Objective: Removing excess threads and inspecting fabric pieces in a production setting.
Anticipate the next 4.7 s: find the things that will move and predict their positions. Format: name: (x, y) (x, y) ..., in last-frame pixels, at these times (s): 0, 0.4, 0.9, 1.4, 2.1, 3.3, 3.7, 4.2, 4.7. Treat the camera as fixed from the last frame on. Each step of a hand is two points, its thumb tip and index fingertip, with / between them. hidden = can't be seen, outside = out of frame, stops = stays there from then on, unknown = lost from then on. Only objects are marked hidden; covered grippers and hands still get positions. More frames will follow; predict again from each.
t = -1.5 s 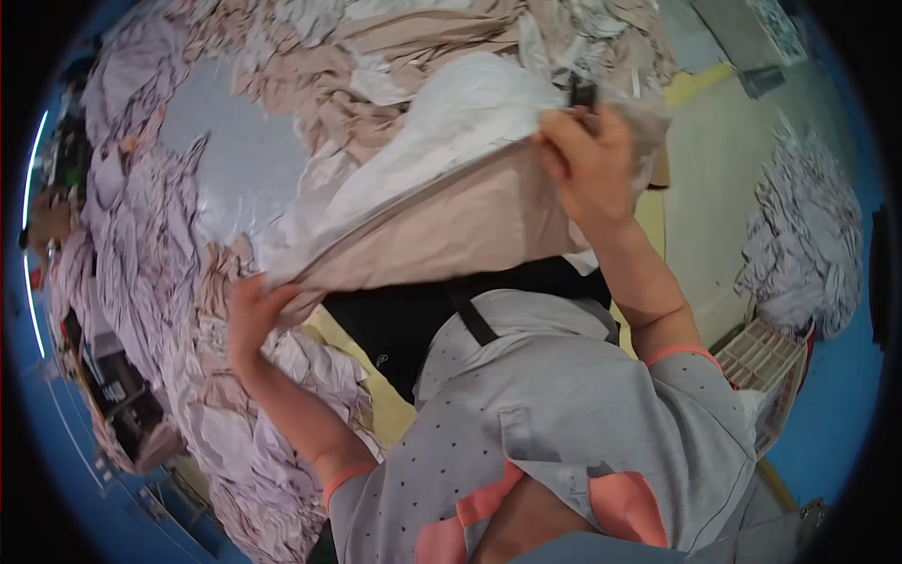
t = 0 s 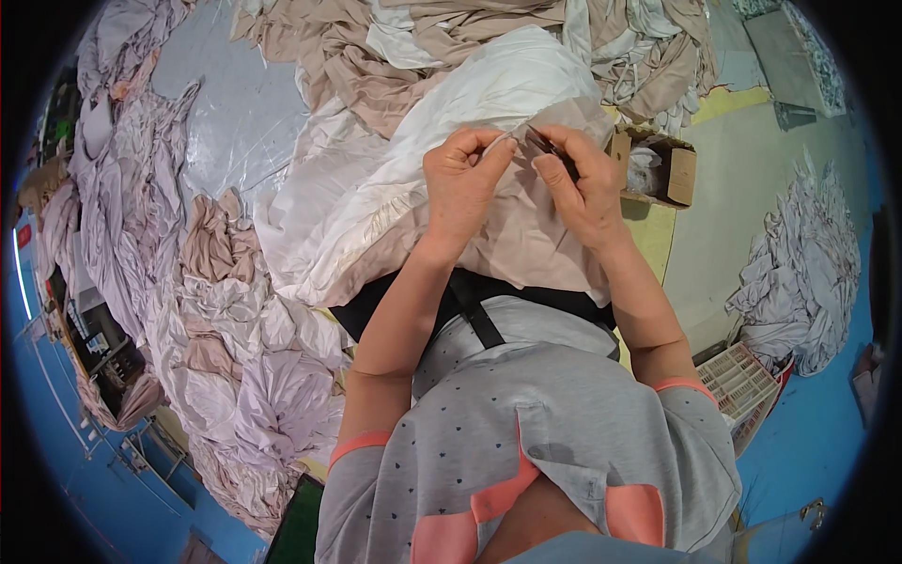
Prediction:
black thread snips: (547, 144) (545, 151) (544, 151) (552, 149) (558, 172) (562, 174) (560, 174) (580, 163) (690, 151)
left hand: (510, 147)/(509, 143) (509, 141)/(512, 138) (511, 142)/(514, 138) (512, 143)/(514, 141) (513, 168)/(520, 161) (519, 172)/(528, 168) (522, 180)/(529, 171) (523, 181)/(530, 175) (515, 183)/(526, 176)
right hand: (536, 154)/(539, 130) (541, 159)/(538, 134) (541, 153)/(537, 132) (543, 152)/(543, 132) (552, 178)/(554, 157) (557, 178)/(558, 159) (559, 179)/(557, 161) (560, 165)/(565, 140) (680, 143)/(682, 137)

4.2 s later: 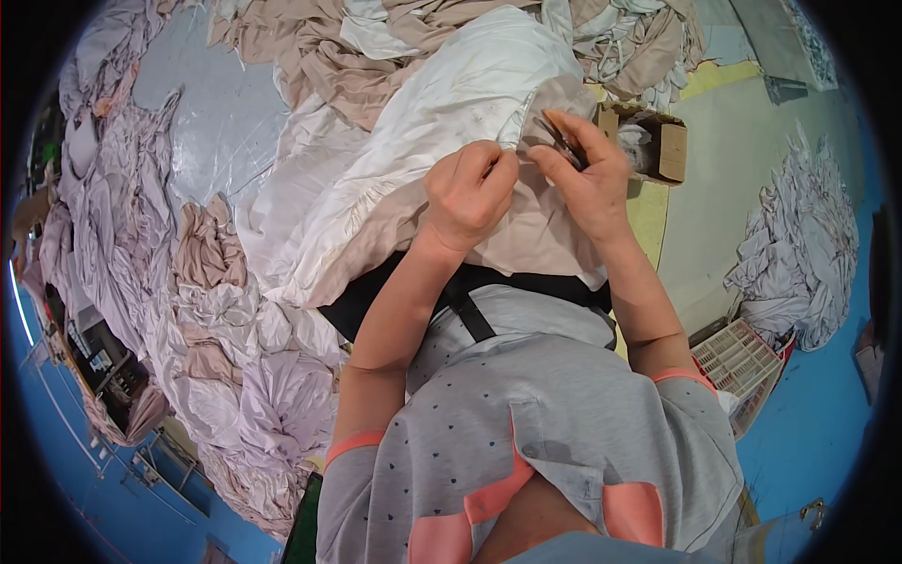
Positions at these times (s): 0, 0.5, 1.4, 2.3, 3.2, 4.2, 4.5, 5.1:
beige garment with white lining: (444, 145) (442, 144) (442, 157) (451, 154) (470, 152) (463, 152) (444, 158) (434, 157)
black thread snips: (562, 142) (679, 126) (600, 148) (563, 157) (704, 159) (619, 143) (578, 165) (538, 182)
left hand: (504, 166)/(510, 158) (495, 168)/(506, 160) (512, 188)/(522, 183) (497, 190)/(505, 183) (492, 196)/(502, 190) (360, 201)/(354, 203) (390, 197)/(382, 192) (491, 181)/(488, 195)
right hand: (541, 146)/(546, 120) (669, 118)/(671, 112) (576, 148)/(580, 157) (566, 156)/(549, 140) (698, 155)/(708, 157) (607, 142)/(611, 140) (568, 169)/(566, 155) (533, 189)/(528, 170)

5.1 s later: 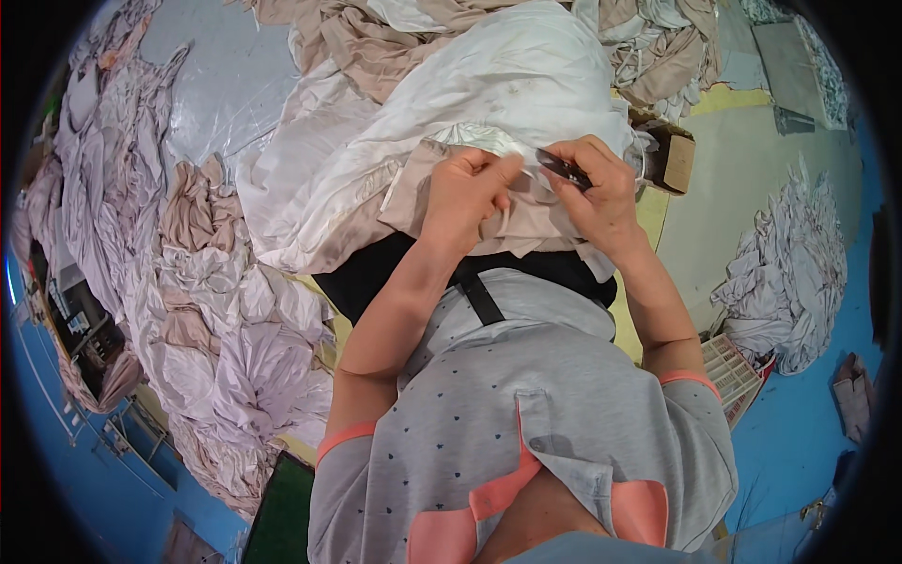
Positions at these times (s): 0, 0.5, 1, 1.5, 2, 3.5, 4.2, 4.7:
beige garment with white lining: (458, 130) (454, 137) (458, 142) (456, 137) (456, 137) (513, 139) (525, 135) (523, 134)
black thread snips: (562, 168) (571, 166) (579, 172) (568, 256) (746, 179) (693, 179) (595, 208) (690, 180)
left hand: (515, 161)/(509, 175) (479, 203)/(477, 208) (515, 214)/(507, 217) (533, 243)/(532, 241) (487, 189)/(492, 185) (571, 178)/(574, 183) (554, 168)/(556, 165) (546, 164)/(548, 161)
right hand: (556, 174)/(555, 154) (560, 170)/(561, 153) (567, 175)/(568, 160) (536, 258)/(534, 237) (727, 177)/(724, 165) (663, 175)/(661, 175) (589, 207)/(592, 189) (674, 179)/(678, 176)

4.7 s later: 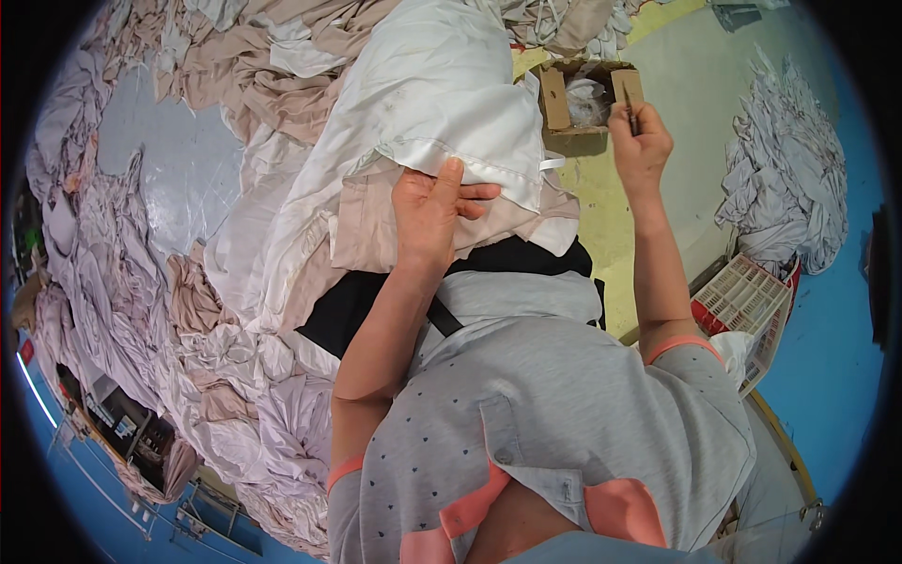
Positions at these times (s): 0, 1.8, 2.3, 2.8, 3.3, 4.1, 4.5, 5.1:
beige garment with white lining: (416, 141) (425, 136) (426, 138) (426, 138) (428, 138) (429, 141) stops
black thread snips: (631, 113) (543, 180) (539, 181) (540, 182) (557, 159) (627, 107) (585, 196) (546, 250)
left hand: (457, 159)/(463, 153) (496, 174)/(491, 168) (496, 175)/(493, 166) (497, 175)/(494, 164) (498, 177)/(495, 168) (488, 160)/(483, 164) (481, 149)/(479, 158) (428, 185)/(399, 152)
right hand: (613, 118)/(617, 112) (543, 190)/(535, 167) (538, 191)/(533, 167) (538, 191)/(532, 170) (541, 175)/(540, 151) (620, 105)/(623, 96) (551, 193)/(553, 159) (536, 218)/(530, 206)

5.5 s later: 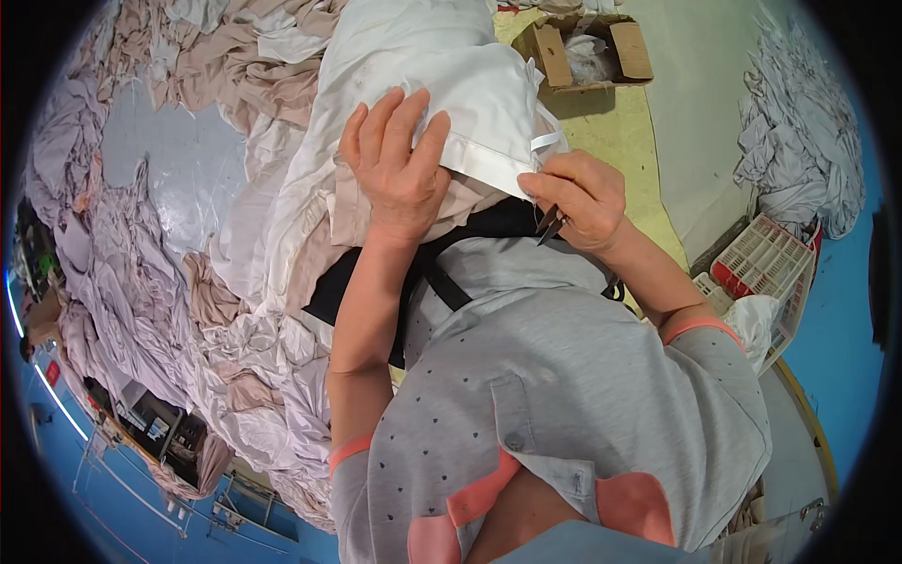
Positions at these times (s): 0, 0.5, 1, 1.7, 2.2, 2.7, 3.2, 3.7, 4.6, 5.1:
beige garment with white lining: (406, 124) (397, 134) (390, 142) (388, 131) (390, 112) (381, 104) (372, 107) (368, 122) (376, 125) (377, 125)
black thread snips: (550, 223) (533, 228) (536, 218) (680, 8) outside outside outside outside outside outside
left hand: (425, 146)/(442, 120) (442, 182)/(437, 170) (497, 174)/(496, 178) (376, 144)/(371, 113) (344, 137)/(356, 135) (340, 143)/(354, 150) (344, 154)/(352, 163) (357, 166)/(363, 162) (350, 164)/(356, 165) (345, 181)/(348, 180)
right hand: (541, 190)/(531, 177) (526, 205)/(516, 187) (525, 198)/(518, 189) (614, 4)/(614, 2) outside outside outside outside outside outside

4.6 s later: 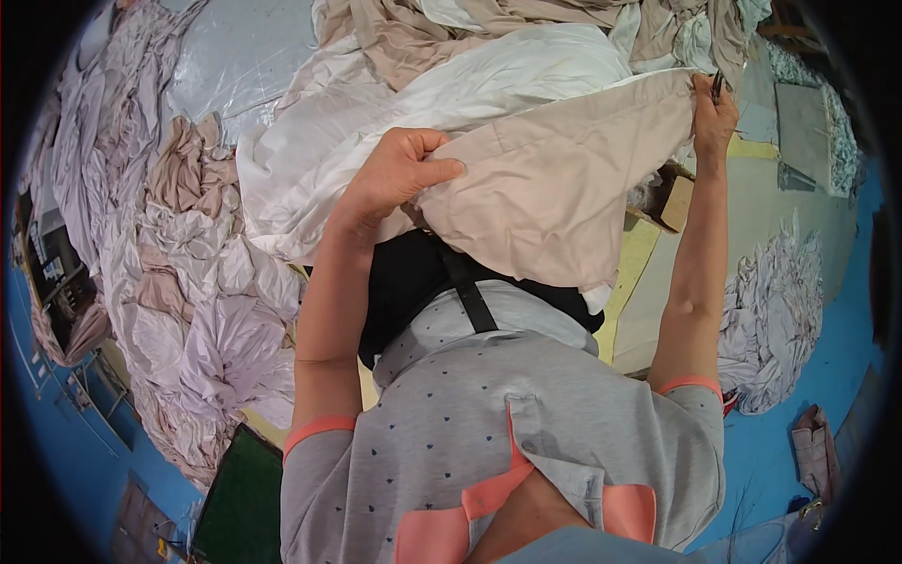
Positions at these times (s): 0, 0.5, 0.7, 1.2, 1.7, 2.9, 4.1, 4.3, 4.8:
beige garment with white lining: (486, 141) (487, 142) (494, 144) (497, 142) (505, 138) (472, 144) (486, 143) (488, 143) (431, 170)
black thread snips: (716, 89) (719, 89) (724, 93) (746, 98) (760, 107) (782, 113) (794, 113) (793, 112) (521, 195)
left hand: (461, 168)/(462, 170) (442, 176)/(442, 176) (433, 176)/(430, 179) (421, 166)/(424, 167) (407, 160)/(408, 167) (302, 210)/(308, 204) (361, 230)/(346, 214) (368, 226)/(358, 214) (370, 220)/(387, 223)
right hand: (699, 80)/(694, 77) (702, 81)/(697, 79) (706, 85)/(701, 84) (729, 89)/(727, 91) (746, 96)/(745, 99) (768, 102)/(770, 105) (779, 101)/(777, 102) (777, 100)/(776, 100) (505, 189)/(496, 177)

